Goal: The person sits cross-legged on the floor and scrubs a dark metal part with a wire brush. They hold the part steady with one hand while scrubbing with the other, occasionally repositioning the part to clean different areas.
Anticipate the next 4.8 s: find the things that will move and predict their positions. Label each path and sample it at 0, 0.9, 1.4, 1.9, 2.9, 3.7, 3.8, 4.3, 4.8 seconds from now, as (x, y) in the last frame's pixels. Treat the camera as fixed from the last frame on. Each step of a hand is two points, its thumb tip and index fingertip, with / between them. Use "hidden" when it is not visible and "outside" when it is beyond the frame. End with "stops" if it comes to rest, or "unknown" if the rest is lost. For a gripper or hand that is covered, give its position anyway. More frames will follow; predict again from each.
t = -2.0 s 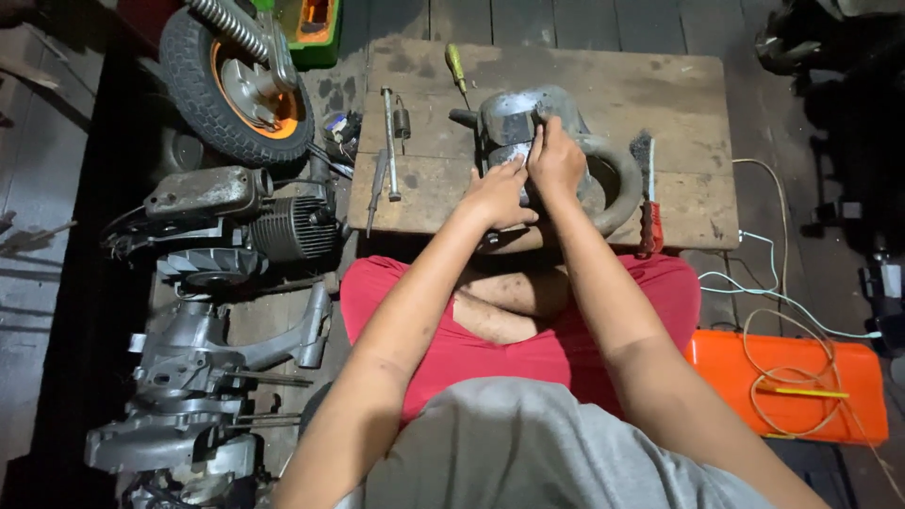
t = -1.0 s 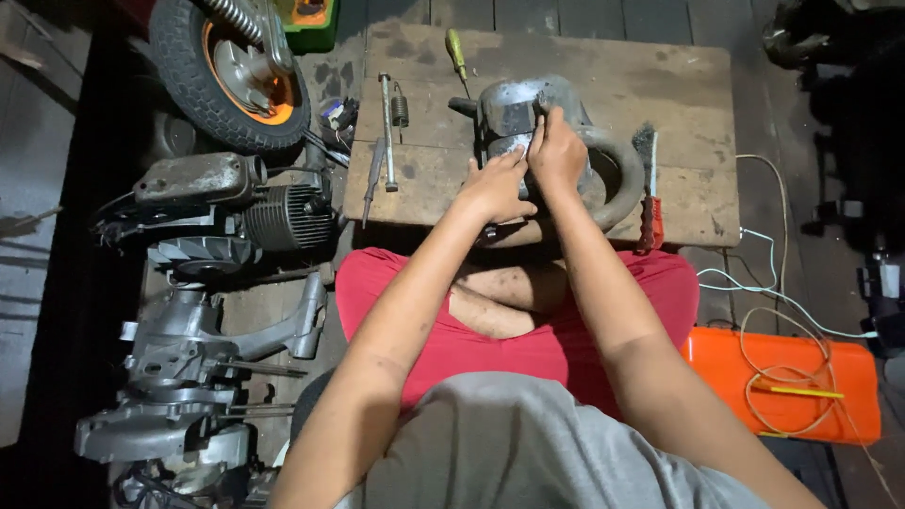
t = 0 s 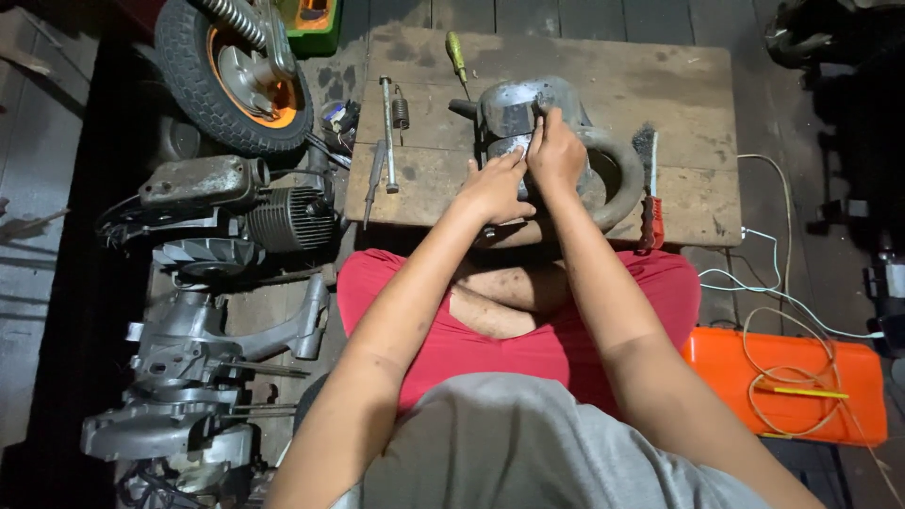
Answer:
small dark piece of sandpaper: (543, 105) (544, 102) (541, 105) (541, 106) (537, 108) (524, 109) (525, 111) (528, 106) (529, 103)
right hand: (538, 118)/(546, 126) (539, 117)/(546, 124) (544, 119)/(549, 98) (542, 121)/(546, 101) (537, 122)/(549, 118) (525, 128)/(533, 116) (523, 133)/(532, 126) (526, 123)/(535, 114) (532, 114)/(538, 110)

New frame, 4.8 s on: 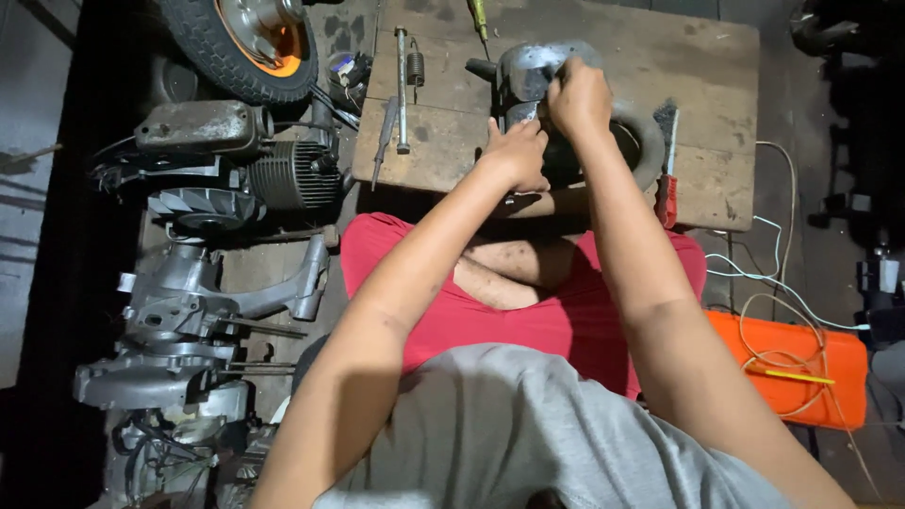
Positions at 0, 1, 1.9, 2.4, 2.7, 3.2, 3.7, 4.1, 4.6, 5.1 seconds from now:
small dark piece of sandpaper: (557, 69) (565, 77) (566, 79) (564, 70) (568, 99) (568, 97) (563, 80) (585, 71) (564, 80) hidden
left hand: (541, 188)/(536, 136) (544, 186)/(530, 153) (544, 190)/(543, 127) (545, 190)/(546, 127) (545, 189)/(545, 128) (541, 190)/(543, 129) (542, 191)/(542, 128) (541, 190)/(545, 125) (541, 186)/(540, 129) (543, 184)/(546, 118)
right hand: (559, 82)/(566, 78) (558, 102)/(575, 100) (565, 93)/(571, 91) (564, 85)/(572, 81) (570, 113)/(579, 112) (566, 112)/(573, 110) (562, 97)/(570, 91) (584, 77)/(586, 72) (562, 99)/(570, 96) (583, 131)/(587, 128)

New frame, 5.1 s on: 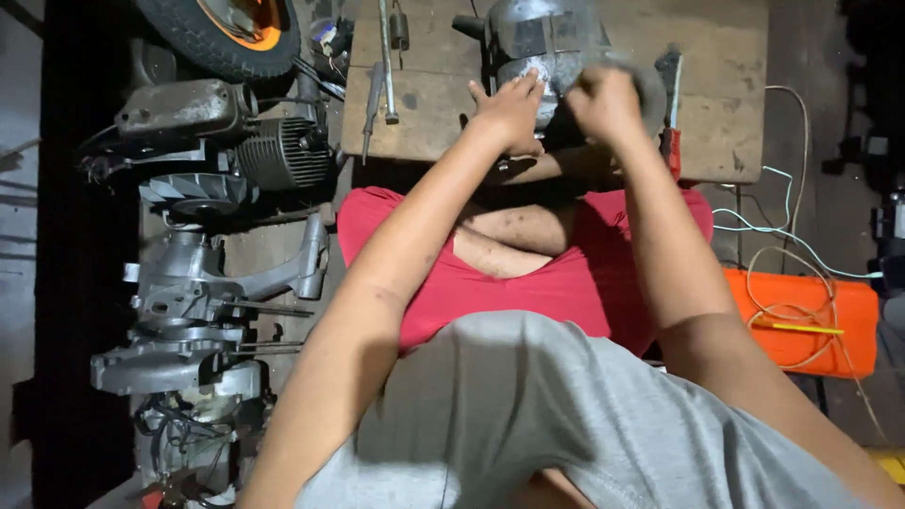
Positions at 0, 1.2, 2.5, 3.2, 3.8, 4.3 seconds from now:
right hand: (577, 93)/(580, 89) (556, 73)/(565, 68) (559, 70)/(571, 52) (565, 44)/(575, 39) (556, 47)/(565, 40) (548, 44)/(560, 40)

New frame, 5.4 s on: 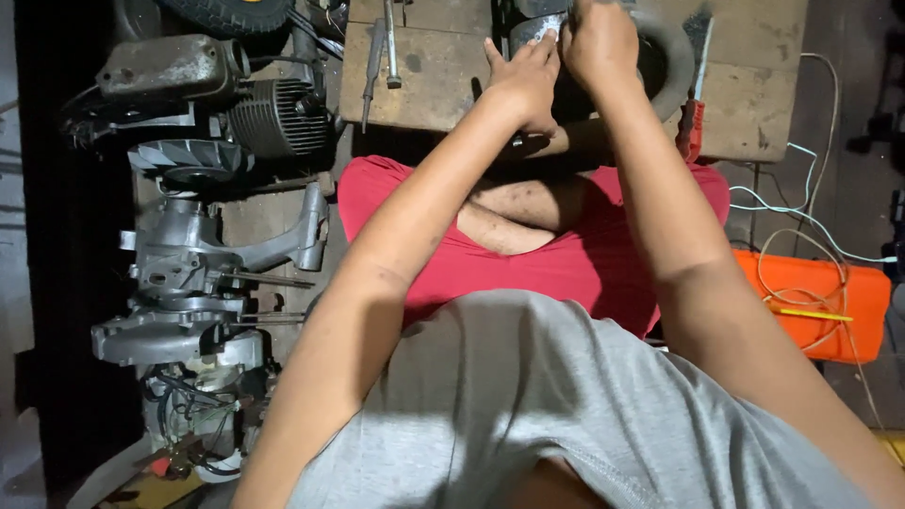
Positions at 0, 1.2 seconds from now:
right hand: (570, 24)/(578, 15) (739, 65)/(744, 53)

